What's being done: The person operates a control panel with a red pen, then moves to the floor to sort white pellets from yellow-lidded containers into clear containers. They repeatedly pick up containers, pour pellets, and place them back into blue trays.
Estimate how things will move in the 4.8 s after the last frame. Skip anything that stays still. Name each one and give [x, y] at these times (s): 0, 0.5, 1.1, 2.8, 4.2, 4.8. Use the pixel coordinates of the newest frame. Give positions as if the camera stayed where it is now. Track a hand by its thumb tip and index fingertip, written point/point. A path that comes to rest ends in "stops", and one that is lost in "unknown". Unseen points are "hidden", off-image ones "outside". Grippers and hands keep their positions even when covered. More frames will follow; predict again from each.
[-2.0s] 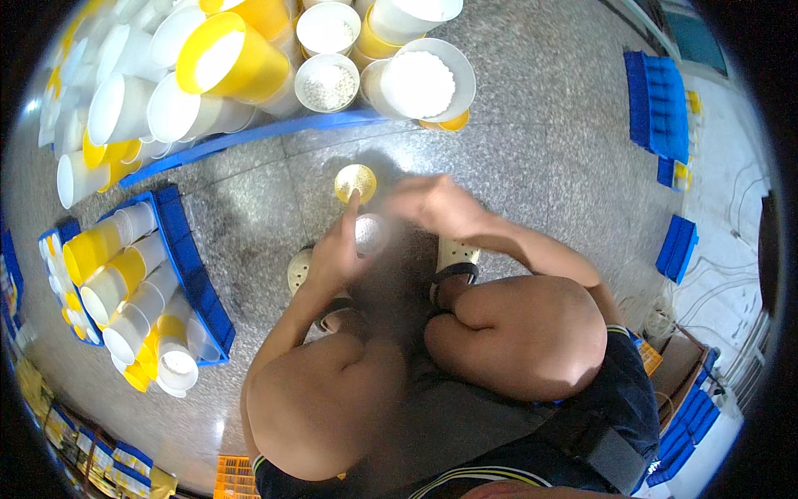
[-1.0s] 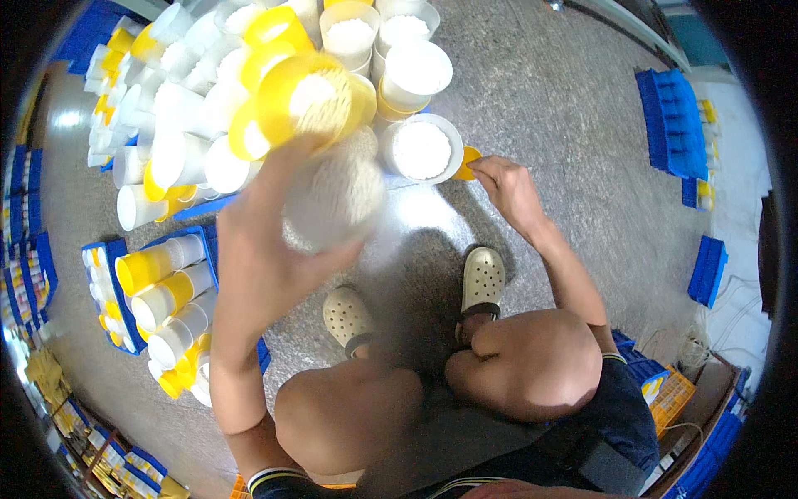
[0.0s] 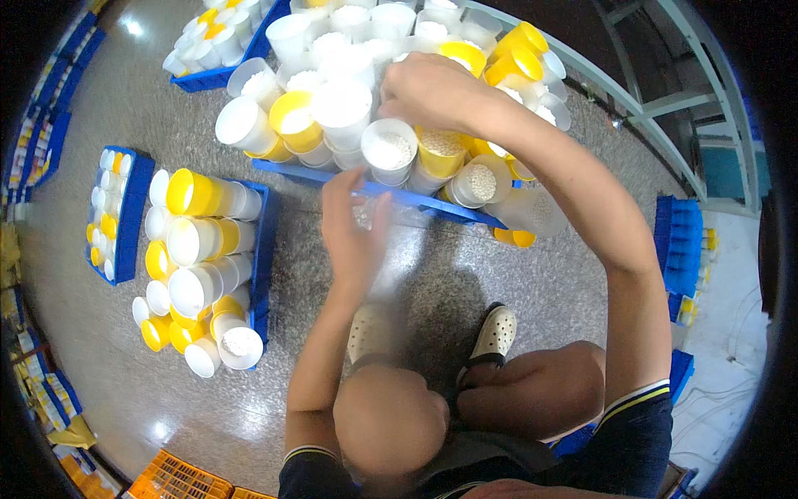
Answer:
pair of clear pellet cups: [391, 122] [398, 220] [397, 269] hidden hidden hidden
pair of clear pellet cups: hidden hidden [398, 140] [405, 279] hidden hidden
pair of clear pellet cups: hidden hidden hidden [396, 151] [414, 287] [418, 283]
left hand: [385, 195]/[360, 167] [369, 279]/[333, 235] [385, 207]/[374, 189] [422, 318]/[387, 263] [429, 336]/[366, 259] [435, 330]/[418, 272]
right hand: [393, 112]/[397, 100] [430, 222]/[427, 214] [405, 262]/[403, 257] [422, 280]/[423, 280] [447, 297]/[437, 286] [403, 203]/[399, 196]

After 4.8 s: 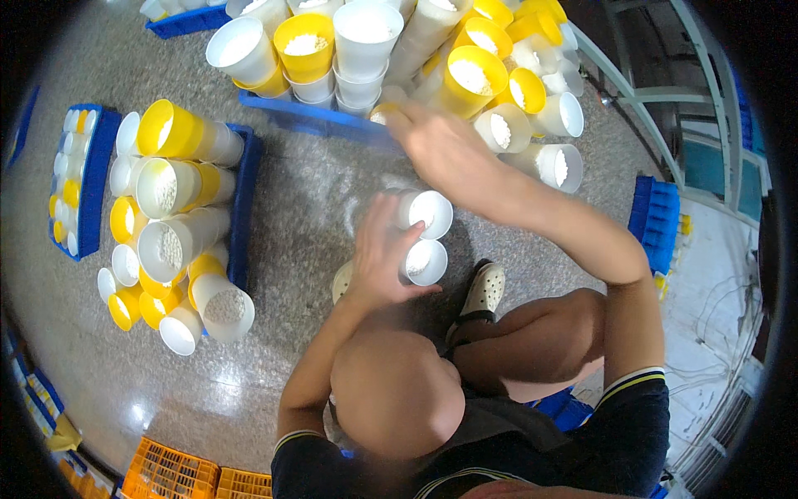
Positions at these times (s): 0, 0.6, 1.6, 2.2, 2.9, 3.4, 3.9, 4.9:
left hand: [435, 285]/[423, 222] [440, 281]/[441, 242] [437, 278]/[436, 240] [437, 277]/[434, 239] [440, 276]/[440, 238] [443, 278]/[443, 241] [443, 278]/[443, 241] [434, 290]/[430, 245]
right hand: [412, 146]/[407, 138] [392, 88]/[389, 92] [376, 106]/[377, 108] [526, 200]/[518, 190] [394, 148]/[392, 140] [378, 115]/[379, 112] [378, 106]/[380, 106] [532, 196]/[530, 189]

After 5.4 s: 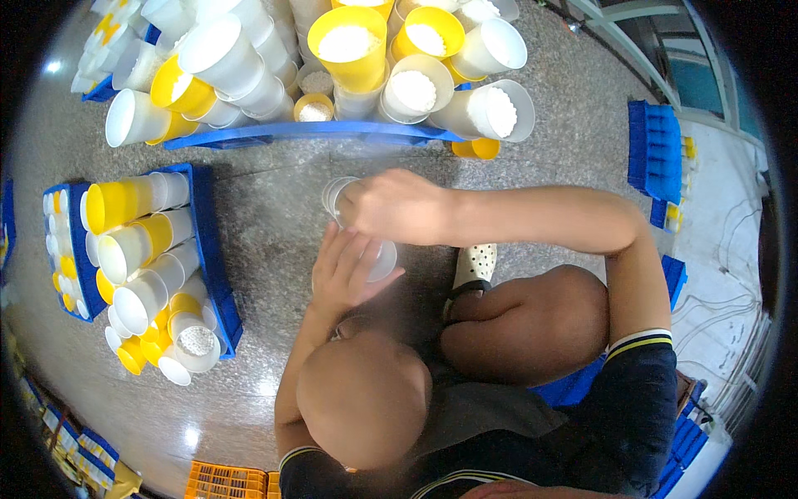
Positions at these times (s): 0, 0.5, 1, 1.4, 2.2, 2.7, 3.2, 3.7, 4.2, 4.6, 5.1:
pair of clear pellet cups: hidden hidden hidden hidden hidden [321, 185] [302, 77] [304, 67] [309, 93] [310, 101] [311, 90]
left hand: [396, 267]/[378, 238] [379, 267]/[367, 237] [350, 244]/[360, 224] [339, 243]/[354, 225] [352, 241]/[354, 232] [292, 198]/[297, 186] [288, 77]/[291, 71] [287, 65]/[290, 63] [304, 67]/[302, 68] [300, 74]/[299, 66] [320, 224]/[321, 196]
right hand: [375, 227]/[361, 217] [425, 223]/[407, 215] [501, 170]/[488, 152] [378, 278]/[381, 275] [490, 178]/[483, 168] [476, 174]/[470, 165] [421, 220]/[399, 209] [354, 212]/[346, 205] [347, 217]/[342, 212] [349, 214]/[340, 209] [501, 151]/[497, 139]

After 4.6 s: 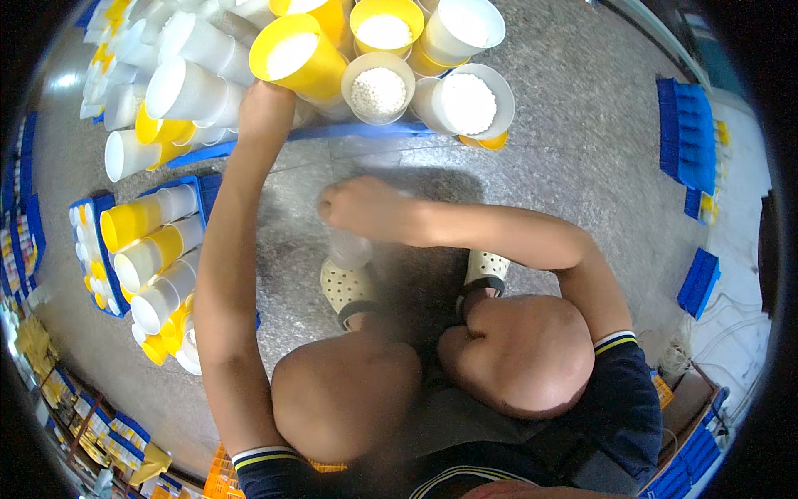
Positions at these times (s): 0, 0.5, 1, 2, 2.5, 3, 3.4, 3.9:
pair of clear pellet cups: hidden [341, 225] [341, 225] [341, 225] [341, 226] [283, 277] stops
left hand: [285, 80]/[284, 71] [314, 228]/[311, 202] [342, 254]/[320, 213] [339, 250]/[336, 217] [340, 237]/[343, 223] [285, 288]/[282, 280] [283, 285]/[281, 277] [278, 284]/[273, 277]
right hand: [346, 215]/[337, 210] [508, 139]/[504, 126] [397, 242]/[380, 237] [374, 252]/[362, 247] [485, 147]/[475, 135] [352, 210]/[349, 213] [353, 210]/[349, 212] [380, 195]/[370, 188]

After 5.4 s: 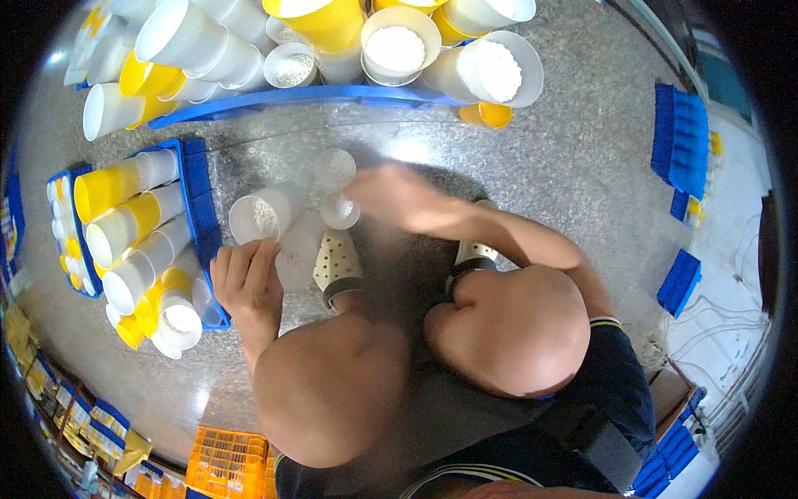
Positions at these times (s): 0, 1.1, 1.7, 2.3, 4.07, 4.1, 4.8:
pair of clear pellet cups: [278, 235] [277, 240] [323, 204] [337, 194] [252, 28] stops
left hand: [270, 252]/[275, 237] [270, 256]/[277, 240] [314, 220]/[324, 206] [334, 236]/[308, 201] [241, 85]/[189, 85] [229, 85]/[178, 87] [167, 31]/[176, 33]
right hand: [365, 202]/[357, 199] [350, 222]/[351, 222] [498, 128]/[495, 113] [354, 186]/[322, 139] outside [151, 7]/outside [155, 0]/[152, 0]

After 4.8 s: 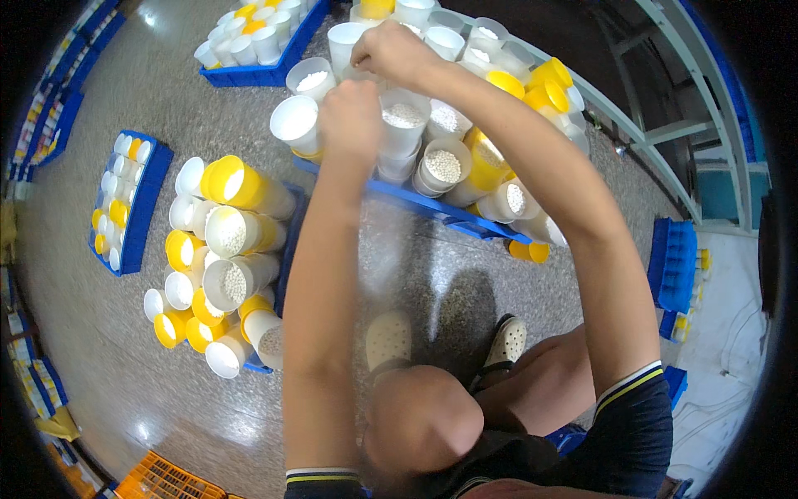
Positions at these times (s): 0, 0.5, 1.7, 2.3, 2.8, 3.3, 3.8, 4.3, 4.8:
small orange cup: [535, 252] [535, 252] [448, 274] [421, 260] stops
yellow and clear pellet cup pair: [356, 123] [356, 123] [356, 123] [356, 123] [359, 120] [368, 288] [356, 269] [355, 273] [354, 278]
left hand: [361, 98]/[361, 104] [337, 96]/[335, 98] [453, 286]/[457, 278] [417, 206]/[421, 195] [352, 95]/[352, 96] [370, 293]/[365, 290] [363, 274]/[362, 271] [364, 129]/[365, 129] [362, 131]/[361, 131]
right hand: [363, 64]/[356, 60] [577, 268]/[571, 259] [446, 291]/[435, 254] [435, 282]/[429, 253] [458, 165]/[443, 139] [362, 96]/[353, 98] [361, 101]/[360, 100] [427, 154]/[404, 151] [437, 258]/[431, 258]

